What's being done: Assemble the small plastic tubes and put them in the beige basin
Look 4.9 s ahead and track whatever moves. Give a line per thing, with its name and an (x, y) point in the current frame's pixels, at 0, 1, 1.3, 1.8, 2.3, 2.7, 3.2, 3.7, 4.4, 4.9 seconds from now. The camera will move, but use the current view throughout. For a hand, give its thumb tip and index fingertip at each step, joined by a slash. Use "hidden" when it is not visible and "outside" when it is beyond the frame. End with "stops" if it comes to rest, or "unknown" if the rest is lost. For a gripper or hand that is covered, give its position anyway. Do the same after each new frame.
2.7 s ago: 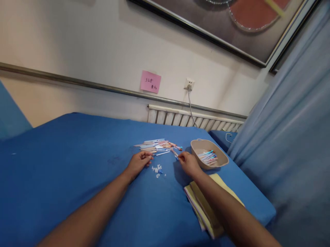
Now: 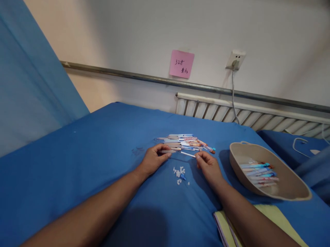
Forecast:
thin white pen refill: (188, 154) (182, 160) (180, 164) (190, 159) (182, 150) (183, 152) (183, 153) (183, 157) hidden hidden
grey pen tip tube: (167, 152) (169, 158) (173, 163) (179, 163) (174, 156) (171, 155) (170, 154) (171, 157) (173, 163) (179, 160)
pink patterned pen barrel: hidden hidden hidden hidden (202, 152) (203, 148) (195, 152) (194, 157) (188, 165) (188, 163)
left hand: (171, 154)/(170, 151) (176, 162)/(176, 159) (179, 166)/(179, 164) (180, 166)/(180, 167) (179, 159)/(177, 158) (176, 157)/(176, 155) (175, 156)/(176, 155) (176, 158)/(178, 159) (180, 166)/(181, 166) (178, 158)/(176, 162)
right hand: (196, 155)/(195, 160) (191, 160)/(189, 164) (187, 162)/(184, 163) (189, 162)/(187, 157) (204, 154)/(205, 153) (206, 149)/(204, 150) (203, 151)/(200, 155) (199, 155)/(195, 158) (189, 168)/(187, 167) (190, 165)/(188, 165)

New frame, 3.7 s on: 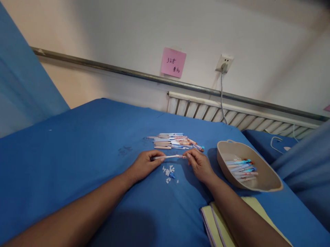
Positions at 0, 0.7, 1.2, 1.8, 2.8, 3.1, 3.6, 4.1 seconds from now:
grey pen tip tube: (160, 158) (162, 164) (168, 160) (168, 161) (234, 158) (232, 160) hidden hidden
pink patterned pen barrel: (183, 157) (177, 165) (177, 163) (177, 163) (245, 160) (243, 159) hidden hidden
left hand: (165, 159)/(167, 159) (169, 166)/(170, 166) (167, 158)/(165, 162) (167, 159)/(167, 159) unknown
right hand: (188, 154)/(184, 157) (178, 168)/(176, 167) (179, 164)/(177, 165) (179, 165)/(178, 165) (244, 162)/(239, 161) (248, 162)/(240, 156) (198, 147)/(194, 145) (189, 154)/(185, 150)

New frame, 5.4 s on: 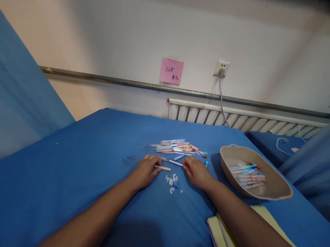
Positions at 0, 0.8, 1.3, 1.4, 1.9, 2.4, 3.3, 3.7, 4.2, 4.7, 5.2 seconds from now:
peach pen tip tube: (163, 168) (159, 158) (160, 157) (160, 158) (171, 169) (171, 169) (168, 169) (168, 166) (167, 164) (164, 162) (163, 163)
thin white pen refill: (176, 163) (181, 158) (182, 159) (181, 159) (178, 167) (179, 167) (178, 165) (177, 162) (175, 157) (170, 153) (170, 154)
blue patterned pen barrel: (179, 157) (179, 157) (179, 157) (179, 157) (179, 157) (179, 157) (179, 157) (179, 157) (179, 157) (179, 158) (184, 164)
left hand: (162, 169)/(162, 168) (159, 161)/(159, 159) (159, 159)/(160, 157) (159, 160)/(160, 158) (171, 172)/(169, 173) (171, 171)/(172, 173) (170, 170)/(170, 172) (170, 169)/(170, 169) (168, 165)/(168, 165) (166, 160)/(168, 163) (167, 161)/(168, 163)
right hand: (186, 166)/(184, 167) (190, 158)/(189, 161) (190, 159)/(190, 162) (190, 158)/(190, 162) (178, 164)/(178, 168) (178, 164)/(175, 162) (185, 159)/(183, 163) (191, 155)/(191, 160) (197, 163)/(199, 163) (185, 166)/(179, 157) (186, 165)/(183, 161)

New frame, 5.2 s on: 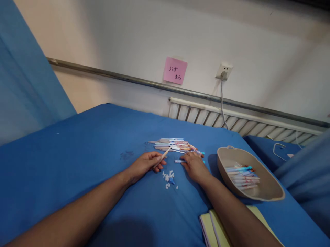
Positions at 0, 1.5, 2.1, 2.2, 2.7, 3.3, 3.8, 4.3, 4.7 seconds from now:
peach pen tip tube: (161, 159) (161, 162) (161, 163) (161, 163) (165, 162) (165, 165) (167, 166) (166, 168) (164, 169)
blue patterned pen barrel: (180, 161) (179, 162) (176, 165) (176, 165) (178, 163) (178, 164) (178, 166) stops
left hand: (164, 157)/(166, 160) (166, 163)/(166, 165) (166, 166)/(165, 166) (166, 167)/(167, 162) (165, 160)/(165, 162) (166, 160)/(166, 159) (168, 164)/(165, 167) (168, 169)/(168, 168) (169, 171)/(172, 172)
right hand: (183, 163)/(180, 159) (180, 164)/(177, 163) (179, 166)/(175, 165) (178, 167)/(174, 165) (180, 165)/(176, 164) (179, 166)/(176, 165) (179, 167)/(175, 166) (177, 168)/(174, 166) (176, 170)/(174, 165)

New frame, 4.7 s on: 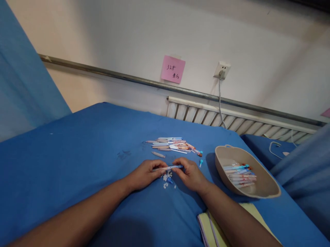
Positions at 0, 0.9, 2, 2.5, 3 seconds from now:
blue patterned pen barrel: (175, 167) (170, 158) (172, 160) (173, 164) (175, 161)
teal-topped pen plunger: (201, 163) (188, 157) (182, 157) (181, 159) (185, 155)
left hand: (167, 171)/(170, 172) (165, 164)/(165, 163) (165, 166)/(164, 166) (167, 171)/(170, 172) (168, 167)/(169, 171)
right hand: (174, 169)/(172, 165) (189, 153)/(187, 151) (183, 158)/(182, 157) (183, 156)/(183, 159) (188, 154)/(183, 162)

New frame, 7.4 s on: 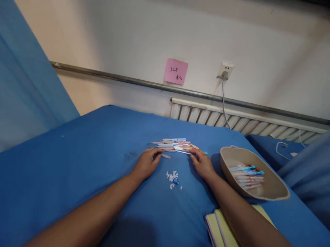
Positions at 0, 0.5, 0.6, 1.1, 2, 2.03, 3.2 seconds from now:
thin white pen refill: (184, 152) (179, 158) (179, 159) (183, 156) (178, 160) (178, 161) (179, 170)
grey pen tip tube: hidden (166, 158) (166, 158) (163, 160) (166, 160) (166, 160) (169, 170)
left hand: (161, 155)/(164, 152) (163, 161)/(167, 157) (162, 162)/(166, 158) (164, 161)/(164, 160) (168, 160)/(171, 159) (168, 160)/(171, 160) (174, 172)/(178, 173)
right hand: (192, 156)/(188, 152) (188, 161)/(186, 159) (188, 162)/(185, 161) (190, 162)/(188, 162) (187, 161)/(185, 163) (187, 161)/(185, 163) (177, 169)/(175, 165)

